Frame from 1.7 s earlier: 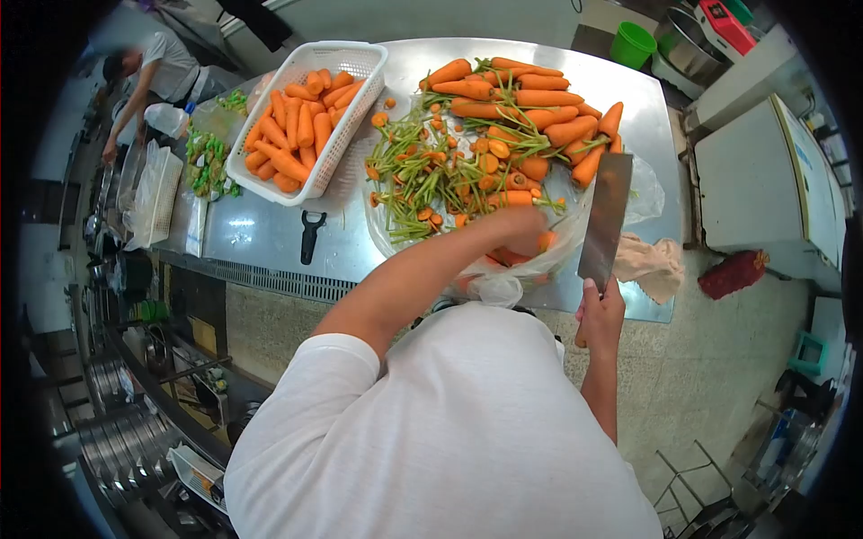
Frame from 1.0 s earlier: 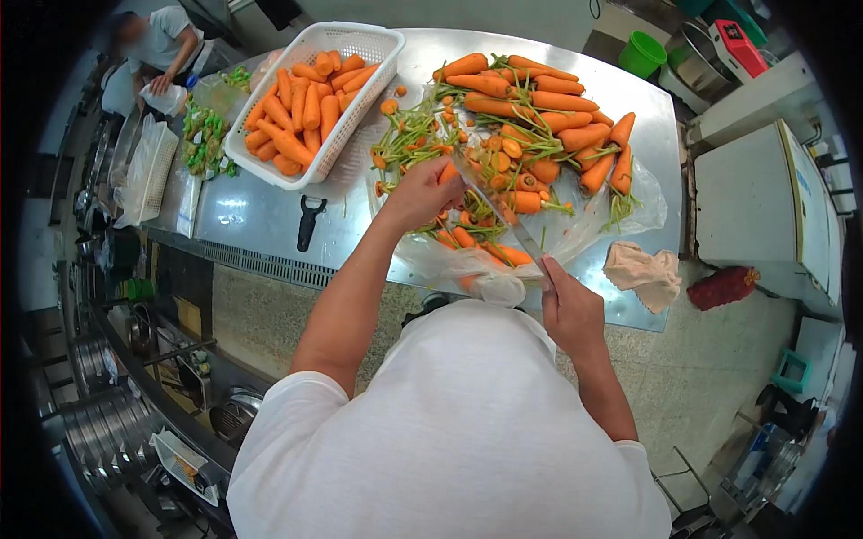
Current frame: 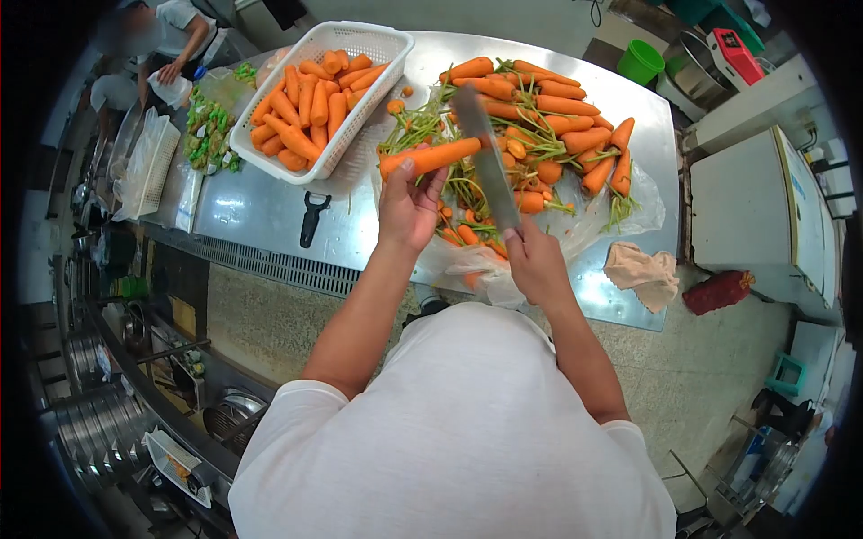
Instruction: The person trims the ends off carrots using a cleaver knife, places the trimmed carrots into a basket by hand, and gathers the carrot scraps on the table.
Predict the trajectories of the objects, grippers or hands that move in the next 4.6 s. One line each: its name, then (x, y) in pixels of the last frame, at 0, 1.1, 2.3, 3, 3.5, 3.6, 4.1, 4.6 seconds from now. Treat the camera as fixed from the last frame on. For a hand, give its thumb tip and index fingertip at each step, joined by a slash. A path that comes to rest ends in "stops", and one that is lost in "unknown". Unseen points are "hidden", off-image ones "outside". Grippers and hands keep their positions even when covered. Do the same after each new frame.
cleaver with wooden handle: (488, 162) (605, 221) (580, 128) (583, 179) (582, 212) (582, 208) (516, 211) (476, 151)
long slender carrot: (430, 158) (245, 125) stops
tapered orange carrot: hidden (537, 195) (430, 142) hidden hidden hidden hidden hidden
thick orange carrot: hidden hidden hidden (502, 256) (516, 214) (509, 186) (475, 175) (471, 177)
left hand: (408, 160)/(412, 151) (533, 212)/(530, 190) (411, 141)/(422, 137) (498, 250)/(506, 247) (503, 234)/(503, 214) (503, 203)/(495, 177) (495, 183)/(474, 196) (491, 189)/(468, 159)
right hand: (516, 232)/(516, 218) (593, 285)/(589, 279) (542, 220)/(540, 210) (578, 241)/(570, 242) (575, 277)/(569, 275) (575, 275)/(571, 270) (550, 282)/(550, 256) (504, 216)/(503, 204)

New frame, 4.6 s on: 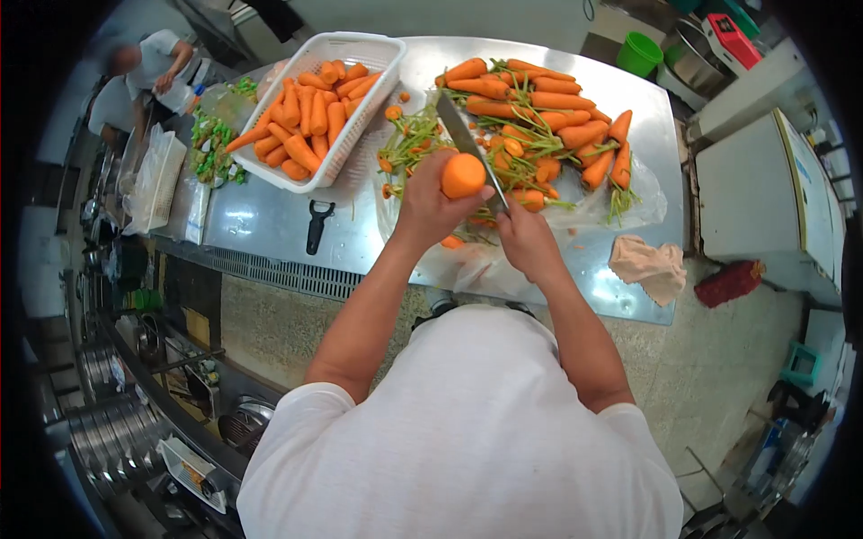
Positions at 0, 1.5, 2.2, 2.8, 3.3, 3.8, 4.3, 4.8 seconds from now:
cleaver with wooden handle: (471, 151) (581, 173) (598, 188) (503, 213) (483, 151) (564, 126) (547, 164) (637, 220)
thick orange carrot: (462, 177) (267, 145) (267, 145) (267, 145) (267, 145) (267, 145) hidden hidden
orange carrot: hidden hidden (441, 161) (456, 182) (466, 179) (425, 156) (279, 117) (257, 157)
orange carrot with green stem: (527, 199) (527, 199) (527, 199) (527, 199) (527, 199) (527, 199) (527, 199) (546, 200)
left hand: (485, 188)/(460, 159) (468, 274)/(470, 272) (451, 187)/(449, 160) (474, 173)/(479, 183) (481, 196)/(467, 172) (413, 157)/(412, 148) (270, 124)/(278, 115) (528, 212)/(537, 188)
right hand: (502, 214)/(501, 203) (560, 235)/(556, 237) (578, 259)/(574, 255) (555, 286)/(550, 253) (510, 213)/(509, 201) (534, 221)/(529, 216) (545, 230)/(541, 232) (602, 271)/(601, 267)

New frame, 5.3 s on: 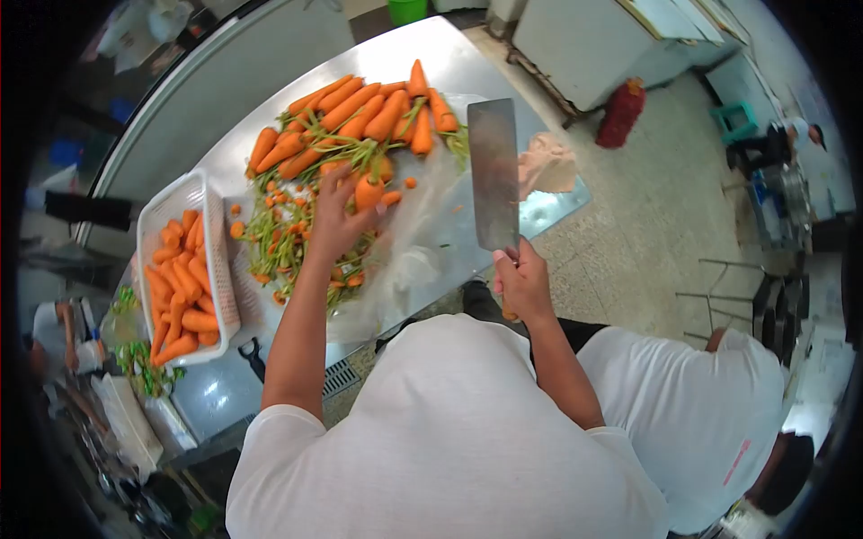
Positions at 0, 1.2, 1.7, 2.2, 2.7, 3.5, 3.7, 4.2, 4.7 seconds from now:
cleaver with wooden handle: (495, 177) (331, 260) (316, 180) (361, 211) (463, 148) (419, 151) (374, 213) (373, 249) (328, 225)
orange carrot with green stem: (368, 193) (298, 274) (260, 279) (180, 302) (178, 353) stops
large orange carrot: hidden hidden hidden hidden (363, 197) (296, 246) (312, 257) (322, 258) (297, 266)
left hand: (379, 206)/(364, 180) (318, 266)/(307, 265) (245, 292)/(253, 278) (172, 327)/(177, 305) (389, 208)/(389, 199) (302, 239)/(298, 213) (311, 238)/(313, 236) (336, 254)/(332, 265) (301, 264)/(309, 266)
right hand: (494, 255)/(491, 246) (422, 276)/(396, 258) (371, 261)/(366, 248) (407, 260)/(406, 258) (475, 220)/(469, 213) (460, 230)/(455, 223) (449, 250)/(432, 229) (446, 271)/(419, 250) (411, 259)/(391, 239)

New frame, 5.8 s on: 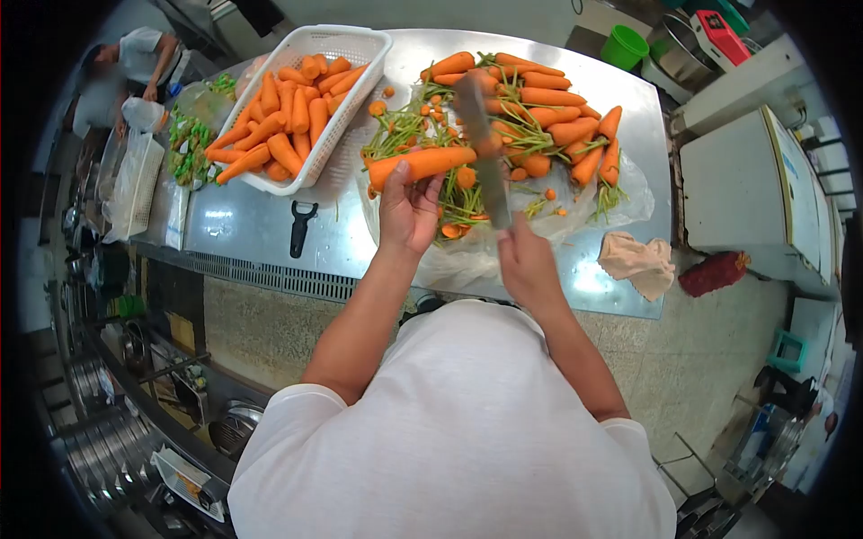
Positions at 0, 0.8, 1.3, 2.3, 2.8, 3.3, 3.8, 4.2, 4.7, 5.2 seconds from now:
cleaver with wooden handle: (483, 152) (499, 182) (574, 207) (522, 201) (461, 185) (526, 149) (532, 191) (630, 231) (608, 210) (513, 189)
large orange carrot: (421, 164) (344, 129) (333, 76) hidden hidden hidden hidden hidden hidden hidden
orange carrot with green stem: (534, 164) (534, 164) (534, 164) (473, 165) (450, 185) (426, 157) (308, 121) (274, 112) stops
large carrot with leafy stem: hidden hidden hidden hidden hidden hidden hidden (563, 135) (536, 158) (458, 148)
left hand: (403, 161)/(412, 152) (322, 127)/(332, 119) (520, 166)/(521, 157) (491, 171)/(491, 166) (465, 203)/(450, 181) (411, 157)/(411, 145) (288, 131)/(306, 117) (584, 144)/(577, 125) (509, 159)/(515, 162) (432, 171)/(456, 159)
right hand: (507, 227)/(508, 226) (512, 250)/(511, 243) (560, 266)/(558, 265) (560, 282)/(562, 253) (515, 262)/(509, 240) (520, 235)/(524, 219) (535, 260)/(532, 257) (603, 283)/(600, 278) (591, 285)/(590, 277) (526, 260)/(524, 254)

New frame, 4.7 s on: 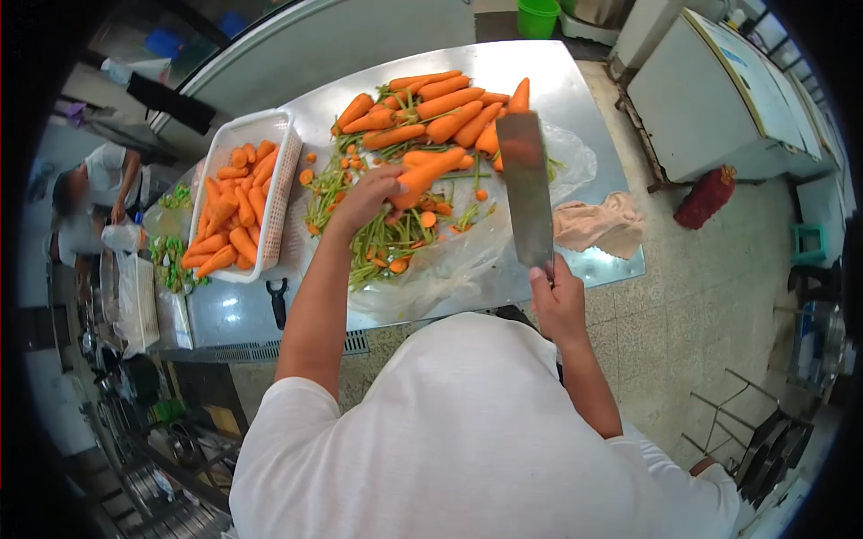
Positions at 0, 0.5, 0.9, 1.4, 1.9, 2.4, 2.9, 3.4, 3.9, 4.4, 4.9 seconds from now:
cleaver with wooden handle: (526, 190) (428, 209) (468, 183) (412, 244) (372, 201) (504, 188) (553, 220) (458, 186) (399, 234) (431, 177) (432, 242)
large carrot with leafy stem: (427, 174) (347, 200) (338, 249) (364, 248) (383, 246) (238, 228) hidden hidden hidden hidden hidden
thick orange carrot: (452, 160) (452, 160) (452, 160) (452, 160) (452, 160) (452, 160) (438, 138) (369, 187) (386, 230) (309, 230) (394, 248)
left hand: (404, 187)/(416, 185) (333, 230)/(358, 207) (338, 217)/(363, 218) (382, 226)/(388, 232) (399, 249)/(384, 231) (361, 165)/(363, 155) (434, 152)/(433, 141) (340, 160)/(362, 161) (389, 233)/(385, 241) (245, 229)/(307, 200) (378, 227)/(395, 217)
right hand: (535, 272)/(534, 263) (462, 271)/(462, 265) (490, 267)/(489, 258) (480, 296)/(466, 271) (431, 254)/(425, 239) (507, 261)/(505, 252) (544, 291)/(543, 280) (494, 261)/(491, 243) (464, 288)/(454, 265) (463, 242)/(464, 232) (484, 288)/(472, 260)

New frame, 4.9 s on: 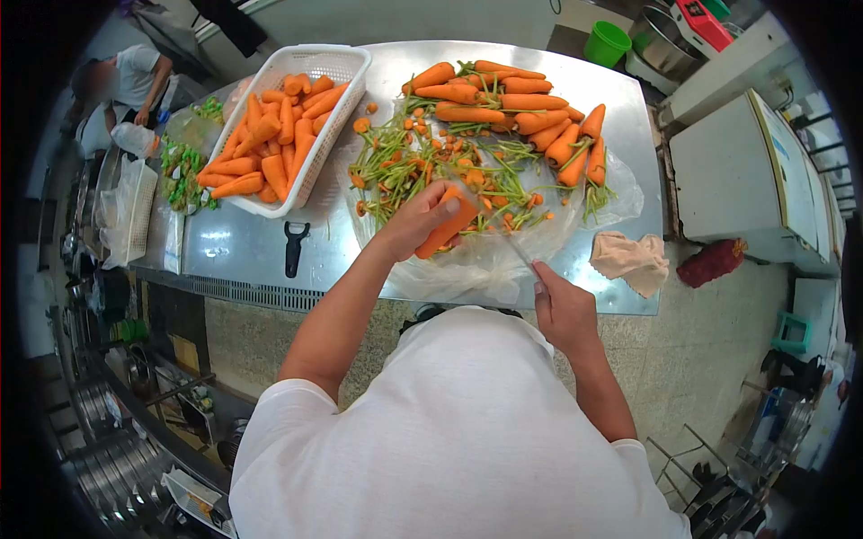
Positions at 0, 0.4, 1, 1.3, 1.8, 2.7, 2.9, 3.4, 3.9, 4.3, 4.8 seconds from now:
cleaver with wooden handle: (502, 232) (478, 235) (517, 189) (612, 217) (635, 229) (251, 175) (248, 169) (258, 143) (378, 136) (372, 136) (361, 163)
thick orange carrot: (446, 225) (436, 214) (292, 127) (291, 145) stops
tapered orange carrot: (573, 168) (573, 168) (573, 168) (573, 168) (574, 161) (241, 175) (241, 169) (239, 153) (289, 122) (314, 138) (339, 174)
left hand: (459, 201)/(467, 195) (460, 222)/(452, 209) (335, 123)/(307, 111) (567, 178)/(559, 174) (570, 171)/(556, 155) (241, 176)/(250, 183) (241, 173)/(247, 167) (239, 164)/(241, 151) (280, 113)/(298, 103) (299, 134)/(312, 126) (333, 191)/(336, 172)
right hand: (540, 290)/(537, 261) (539, 305)/(532, 277) (520, 259)/(521, 249) (584, 280)/(588, 264) (610, 285)/(614, 270) (282, 230)/(268, 200) (276, 230)/(261, 200) (274, 222)/(263, 189) (347, 209)/(360, 204) (339, 217)/(351, 216) (355, 249)/(367, 229)

